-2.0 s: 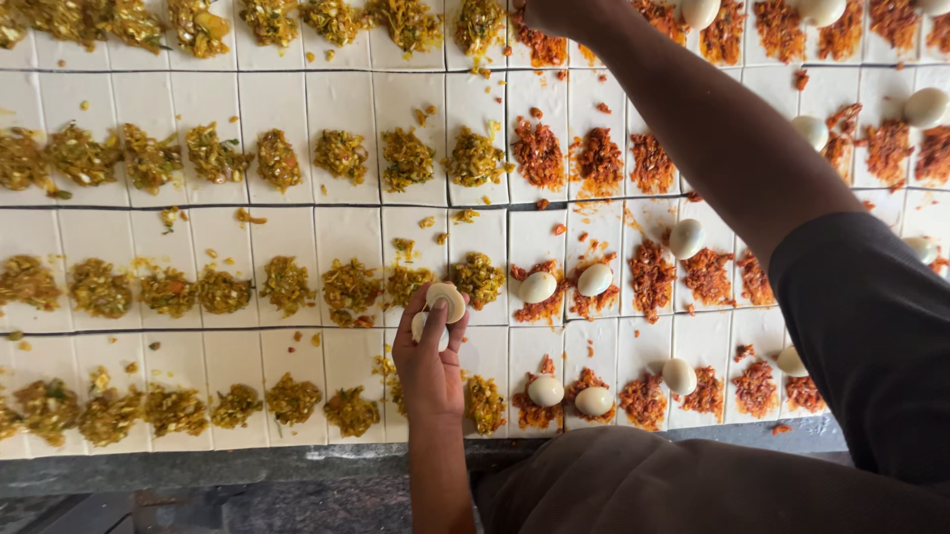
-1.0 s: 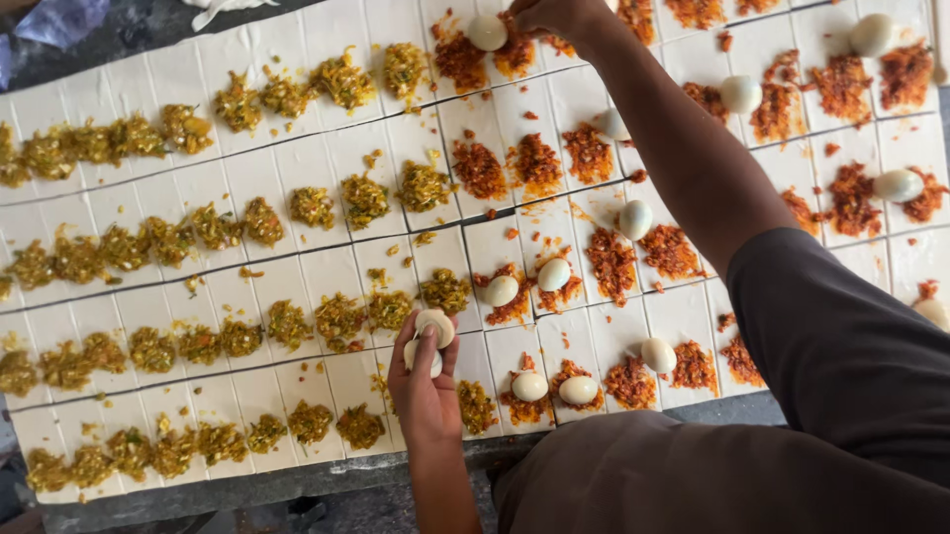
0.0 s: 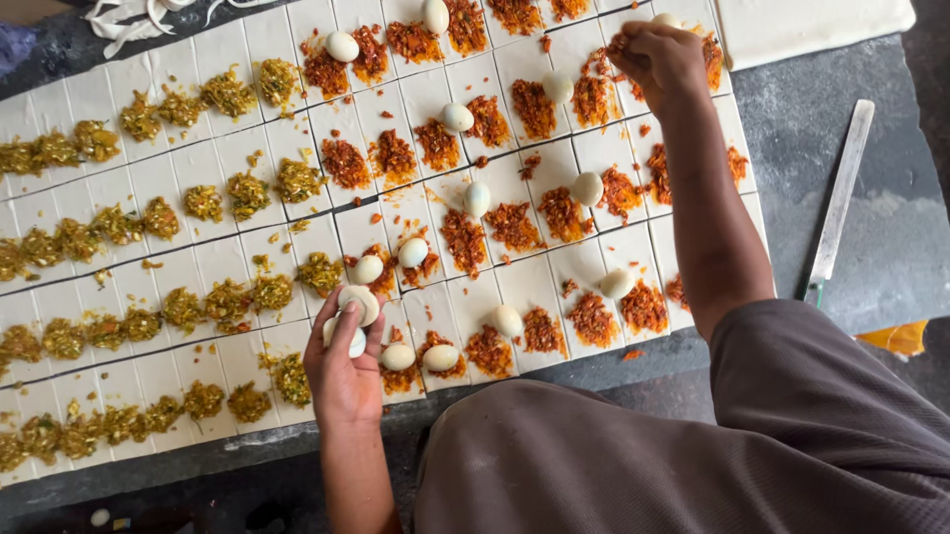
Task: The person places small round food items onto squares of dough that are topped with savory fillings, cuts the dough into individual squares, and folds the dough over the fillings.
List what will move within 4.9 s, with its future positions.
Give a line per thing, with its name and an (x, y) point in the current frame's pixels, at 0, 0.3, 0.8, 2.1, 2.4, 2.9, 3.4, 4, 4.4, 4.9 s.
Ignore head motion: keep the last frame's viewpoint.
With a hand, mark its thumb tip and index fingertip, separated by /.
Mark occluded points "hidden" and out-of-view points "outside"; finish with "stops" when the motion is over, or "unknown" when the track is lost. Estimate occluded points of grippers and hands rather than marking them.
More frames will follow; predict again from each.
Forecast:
long knife with green handle: (839, 208) (839, 208) (839, 208) (839, 208) (839, 208) (839, 208) (870, 195) (852, 218) (551, 182) (299, 288)
boiled egg half: (356, 304) (362, 325) (378, 270) (315, 191) (318, 197) (339, 164) (352, 163) (313, 186) stops
boiled egg half: (344, 337) (354, 353) (360, 295) (328, 218) (344, 201) (397, 169) (408, 160) (370, 181) stops
peeled boiled egg: (341, 46) (341, 46) (341, 46) (341, 46) (341, 46) (341, 46) (341, 46) (348, 79) (310, 35) (320, 261)
left hand: (350, 311)/(340, 290) (355, 330)/(344, 311) (369, 274)/(357, 256) (349, 224)/(340, 206) (364, 205)/(356, 188) (402, 190)/(395, 161) (395, 175)/(395, 154) (351, 93)/(340, 65) (334, 52)/(314, 19) (278, 245)/(318, 228)
right hand: (634, 38)/(624, 31) (600, 59)/(593, 50) (651, 97)/(647, 84) (523, 208)/(520, 198) (520, 218)/(517, 207) (731, 193)/(734, 176) (850, 259)/(869, 242) (832, 248)/(840, 235) (570, 259)/(565, 241) (404, 332)/(398, 304)

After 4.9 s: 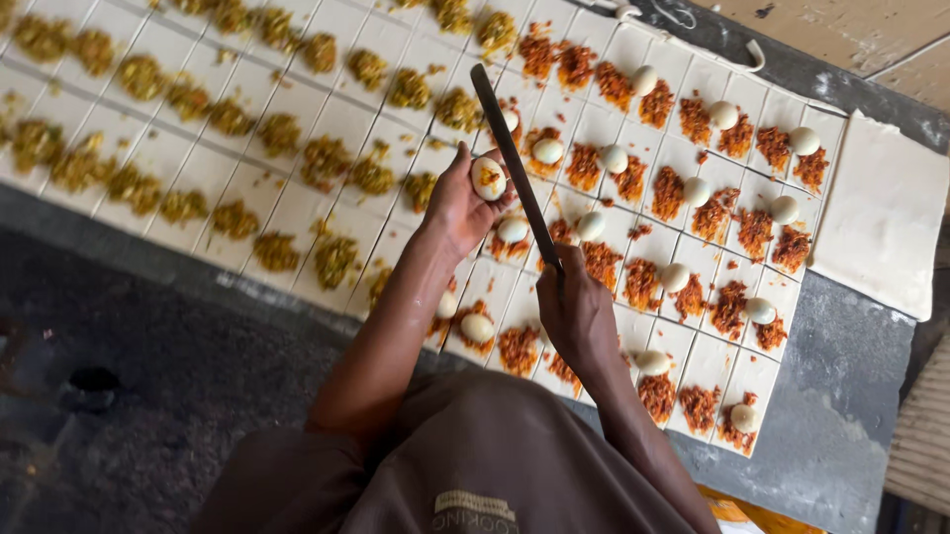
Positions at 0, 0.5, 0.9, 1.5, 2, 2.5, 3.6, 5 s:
long knife with green handle: (520, 178) (479, 179) (481, 173) (500, 194) (500, 193) (489, 190) (630, 207) (648, 220)
peeled boiled egg: (488, 178) (471, 188) (479, 183) (500, 194) (507, 208) (497, 215) (552, 30) (540, 27)
left hand: (463, 142)/(503, 154) (466, 149)/(478, 148) (479, 147)/(490, 148) (502, 164)/(510, 163) (494, 175)/(517, 176) (469, 180)/(504, 181) (525, 37)/(549, 26) (644, 101)/(636, 88)
right hand: (548, 272)/(554, 249) (515, 277)/(523, 251) (516, 274)/(525, 247) (533, 289)/(540, 258) (529, 279)/(536, 248) (522, 276)/(523, 246) (609, 260)/(612, 247) (622, 264)/(630, 253)

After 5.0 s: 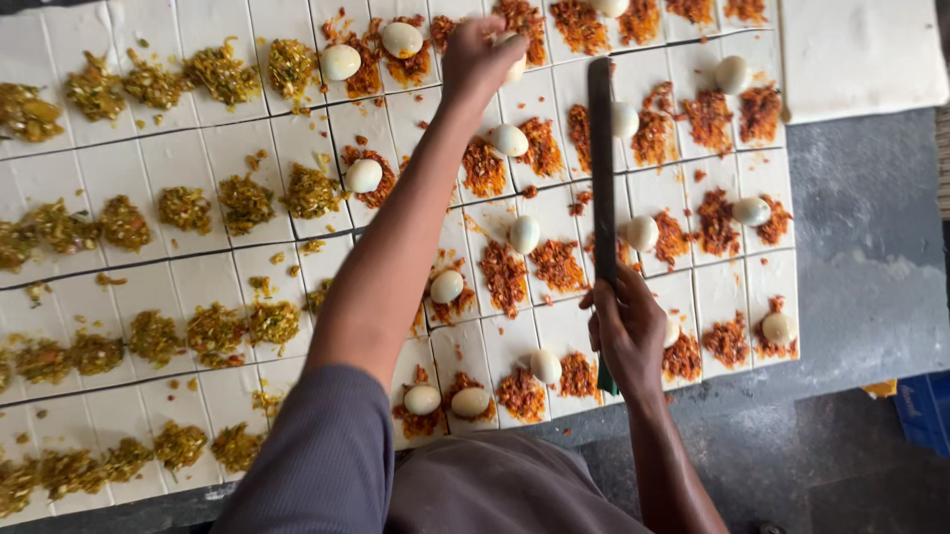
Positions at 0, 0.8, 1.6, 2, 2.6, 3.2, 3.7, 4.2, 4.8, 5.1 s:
long knife with green handle: (603, 215) (516, 293) (502, 320) (501, 317) (502, 298) (579, 234) (588, 151) (634, 128) (691, 121) (671, 154)
peeled boiled egg: (512, 62) (516, 340) (499, 363) (507, 349) (528, 357) (520, 283) (397, 25) (415, 56) stops
peeled boiled egg: (508, 141) (508, 141) (508, 141) (508, 141) (508, 141) (508, 141) (508, 141) (508, 141) (508, 141) (491, 160)
left hand: (519, 46)/(502, 29) (482, 249)/(500, 230) (480, 261)/(500, 252) (478, 259)/(507, 250) (464, 273)/(515, 254) (500, 254)/(506, 240) (385, 30)/(380, 16) (448, 14)/(440, 22) (462, 131)/(477, 109) (469, 174)/(481, 148)
right hand: (600, 288)/(602, 262) (565, 384)/(567, 350) (562, 418)/(562, 383) (564, 410)/(562, 374) (576, 382)/(567, 350) (615, 307)/(604, 277) (617, 233)/(609, 209) (639, 204)/(634, 187) (675, 202)/(669, 189) (667, 246)/(662, 220)

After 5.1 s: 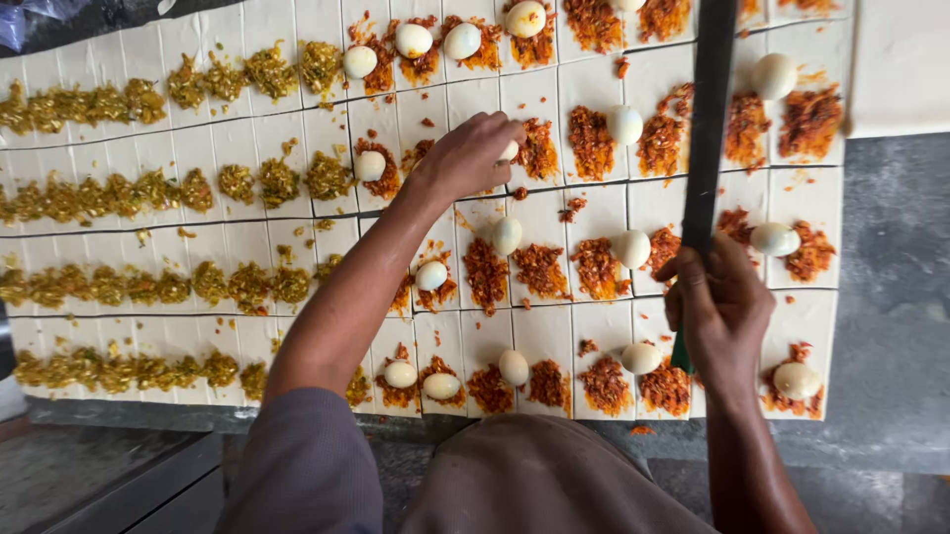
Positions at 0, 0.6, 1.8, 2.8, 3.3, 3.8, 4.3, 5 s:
long knife with green handle: (705, 156) (476, 283) (468, 303) (641, 260) (681, 205) (700, 228) (561, 242) (493, 294)
peeled boiled egg: (505, 148) (463, 290) (445, 323) (452, 168) (506, 112) (469, 163) stops
peeled boiled egg: (506, 236) (506, 236) (506, 236) (506, 236) (506, 236) (504, 222) (493, 246) (485, 275)
left hand: (502, 161)/(518, 135) (457, 236)/(483, 213) (459, 265)/(484, 236) (466, 163)/(463, 135) (516, 129)/(526, 115) (519, 220)/(514, 189) (480, 211)/(506, 199) (483, 229)/(497, 221)
right hand: (687, 259)/(688, 229) (538, 377)/(539, 337) (532, 404)/(528, 371) (653, 335)/(653, 305) (674, 283)/(673, 260) (684, 306)/(690, 278) (596, 348)/(600, 316) (555, 388)/(555, 356)

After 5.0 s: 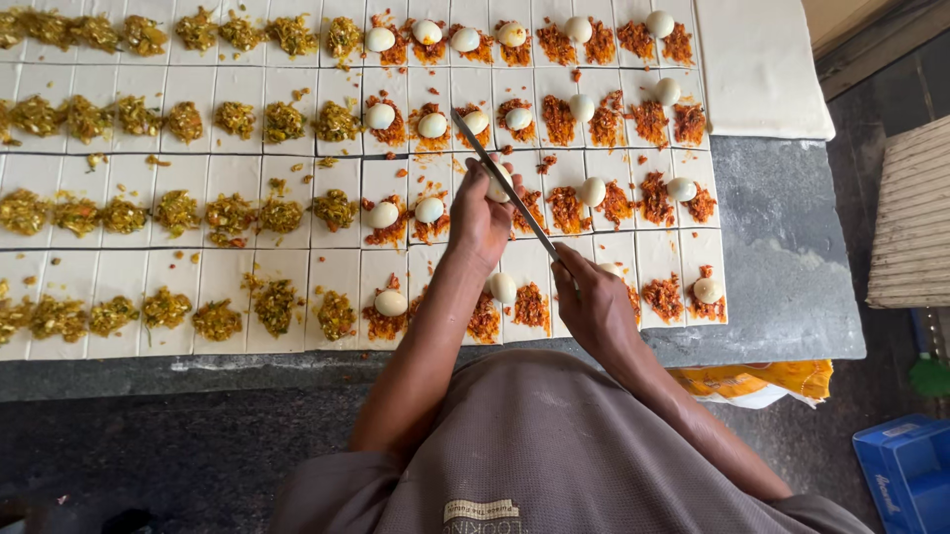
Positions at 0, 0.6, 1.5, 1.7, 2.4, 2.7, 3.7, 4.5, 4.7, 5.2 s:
long knife with green handle: (508, 190) (503, 187) (493, 188) (489, 210) (574, 162) (581, 165) (515, 187) (515, 187) (515, 191) (502, 198)
peeled boiled egg: (497, 182) (504, 191) (514, 209) (503, 223) (478, 194) (465, 205) stops
peeled boiled egg: (502, 288) (502, 288) (502, 288) (502, 288) (502, 288) (502, 288) (503, 205) (514, 193) (518, 200) (527, 225)
left hand: (485, 167)/(496, 162) (483, 175)/(500, 169) (465, 189)/(516, 186) (452, 202)/(503, 200) (461, 204)/(481, 190) (520, 194)/(521, 177) (482, 190)/(499, 184) (494, 178)/(511, 169) (498, 186)/(517, 178) (487, 200)/(524, 199)
right hand: (556, 265)/(553, 244) (554, 259)/(550, 239) (544, 254)/(537, 234) (535, 263)/(529, 247) (594, 235)/(596, 219) (597, 234)/(595, 219) (559, 264)/(555, 245) (565, 265)/(562, 244) (566, 268)/(563, 246) (555, 267)/(546, 245)

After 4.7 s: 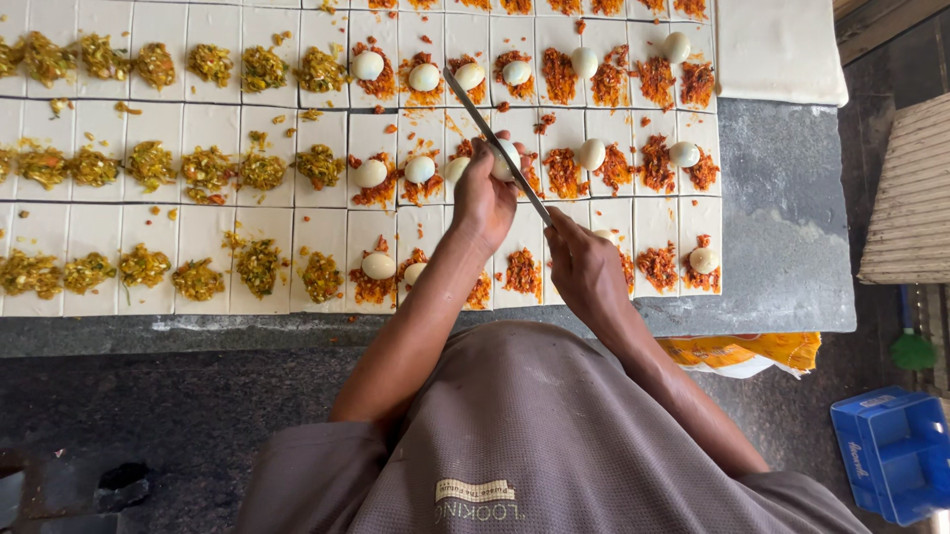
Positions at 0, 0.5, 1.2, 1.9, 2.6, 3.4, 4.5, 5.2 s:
long knife with green handle: (502, 151) (488, 158) (555, 174) (638, 189) (553, 159) (558, 178) (530, 206) (728, 202)
peeled boiled egg: (503, 160) (511, 186) (458, 281) stops
peeled boiled egg: (606, 239) (606, 239) (606, 239) (606, 239) (577, 176) (554, 155) (539, 229) (587, 272)
left hand: (486, 147)/(507, 139) (474, 161)/(512, 161) (446, 272)/(470, 263) (544, 258)/(543, 229) (518, 167)/(535, 169) (529, 138)/(540, 131) (508, 188)/(545, 196) (537, 275)/(548, 255)
right hand: (551, 233)/(549, 210) (541, 231)/(533, 208) (583, 251)/(580, 235) (639, 254)/(637, 242) (590, 243)/(589, 220) (595, 266)/(597, 243) (572, 275)/(571, 255) (735, 264)/(726, 247)

